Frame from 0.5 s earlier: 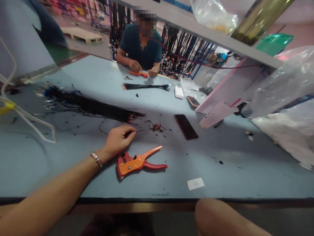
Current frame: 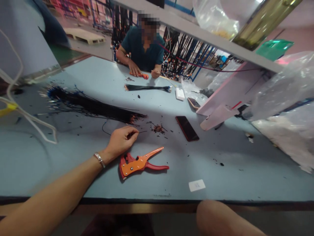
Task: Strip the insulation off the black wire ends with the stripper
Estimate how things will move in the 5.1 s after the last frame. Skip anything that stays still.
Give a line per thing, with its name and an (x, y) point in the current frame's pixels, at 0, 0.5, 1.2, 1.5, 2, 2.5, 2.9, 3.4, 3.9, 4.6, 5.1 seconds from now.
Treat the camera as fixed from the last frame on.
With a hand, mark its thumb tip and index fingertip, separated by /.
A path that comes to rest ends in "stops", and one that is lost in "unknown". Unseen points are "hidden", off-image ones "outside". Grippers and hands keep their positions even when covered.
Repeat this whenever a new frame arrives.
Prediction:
orange and red wire stripper: (139, 164) (139, 164) (143, 163) (171, 133) (157, 138) (157, 139) (153, 143) (153, 143) stops
single thin black wire: (109, 134) (109, 135) (106, 135) (106, 135) (103, 135) (106, 136) stops
left hand: (137, 133)/(139, 135) (135, 133)/(138, 134) (134, 128)/(135, 130) (133, 127)/(134, 128) (132, 126)/(133, 128) (135, 129)/(136, 131) (135, 129)/(135, 130) (137, 129)/(138, 131) stops

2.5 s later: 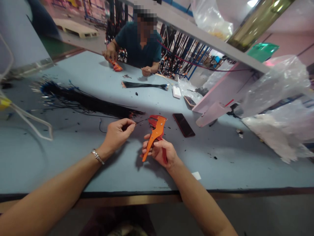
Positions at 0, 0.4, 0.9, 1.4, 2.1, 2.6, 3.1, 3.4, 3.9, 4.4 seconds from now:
orange and red wire stripper: (156, 134) (152, 138) (153, 139) (153, 140) (153, 140) (153, 141) stops
right hand: (155, 144)/(147, 138) (148, 151)/(143, 145) (152, 152)/(143, 146) (149, 154)/(145, 150) (149, 151)/(146, 151) (147, 151)/(147, 153) (147, 150)/(147, 153) (146, 150)/(147, 153) (144, 149)/(146, 155) (143, 148)/(146, 158)

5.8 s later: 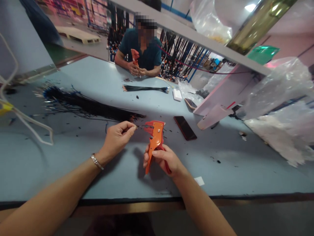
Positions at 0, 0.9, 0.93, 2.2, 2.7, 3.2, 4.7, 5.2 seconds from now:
orange and red wire stripper: (156, 142) (144, 153) (144, 153) (144, 153) (144, 153) (143, 154) (150, 137) (148, 135)
left hand: (136, 128)/(136, 131) (142, 136)/(142, 138) (142, 137)/(142, 139) (140, 134)/(141, 136) (137, 131)/(137, 132) (133, 126)/(134, 128) (138, 135)/(139, 139) (141, 137)/(141, 141)
right hand: (152, 153)/(148, 151) (157, 142)/(156, 143) (158, 142)/(156, 141) (169, 135)/(163, 138) (168, 131)/(163, 127) (148, 170)/(147, 147) (147, 152)/(145, 144) (145, 150)/(145, 147)

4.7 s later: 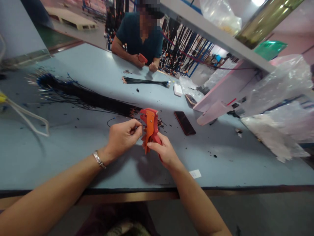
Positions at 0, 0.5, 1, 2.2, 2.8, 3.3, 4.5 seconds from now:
orange and red wire stripper: (152, 130) (150, 128) (148, 128) (164, 124) (171, 125) (159, 133) (154, 136)
left hand: (139, 128)/(140, 131) (142, 129)/(141, 134) (142, 131)/(140, 135) (143, 128)/(142, 131) (139, 126)/(139, 127) (136, 120)/(137, 122) (138, 123)/(139, 126)
right hand: (148, 144)/(145, 137) (146, 143)/(145, 140) (145, 141)/(144, 137) (157, 134)/(155, 127) (172, 135)/(163, 126) (163, 145)/(151, 138) (156, 149)/(148, 142)

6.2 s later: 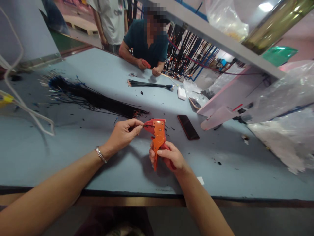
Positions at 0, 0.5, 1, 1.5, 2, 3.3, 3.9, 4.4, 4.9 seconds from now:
orange and red wire stripper: (159, 140) (159, 140) (158, 140) (157, 140) (157, 140) (167, 133) (160, 135) (160, 135) (150, 137)
single thin black wire: (114, 126) (114, 126) (114, 125) (116, 123) (117, 121) (117, 122) (116, 123) (116, 123) (123, 122)
left hand: (143, 126)/(143, 128) (143, 127)/(143, 129) (142, 126)/(142, 129) (142, 126)/(141, 130) (141, 126)/(140, 129) (141, 125)/(140, 128) (141, 125)/(141, 126) (143, 128)/(140, 133) (148, 131)/(144, 134)
right hand: (157, 152)/(152, 147) (156, 153)/(152, 148) (155, 153)/(151, 148) (153, 153)/(151, 149) (151, 152)/(150, 150) (163, 142)/(160, 137) (158, 147)/(152, 138) (156, 148)/(153, 137) (153, 150)/(151, 136)

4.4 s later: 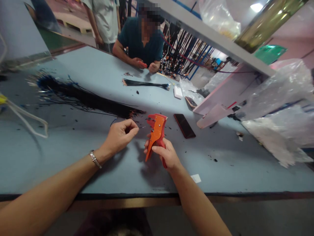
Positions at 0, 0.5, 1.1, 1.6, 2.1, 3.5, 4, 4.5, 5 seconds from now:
orange and red wire stripper: (156, 134) (147, 137) (142, 141) (144, 140) (147, 135) (152, 132) (166, 131) (156, 146) (157, 143)
single thin black wire: (111, 124) (118, 123) (121, 124) (121, 124) (121, 125) (117, 129) (110, 125) (110, 124) (112, 122)
left hand: (139, 128)/(136, 133) (144, 131)/(140, 134) (145, 134)/(142, 134) (145, 137)/(144, 138) (148, 135)/(146, 135) (146, 132)/(144, 135) (134, 125)/(135, 127) stops
right hand: (152, 148)/(149, 137) (150, 150)/(148, 136) (150, 150)/(148, 134) (151, 149)/(149, 134) (150, 149)/(147, 135) (154, 142)/(154, 138) (166, 138)/(158, 133) (157, 151)/(157, 154) (160, 147)/(160, 150)

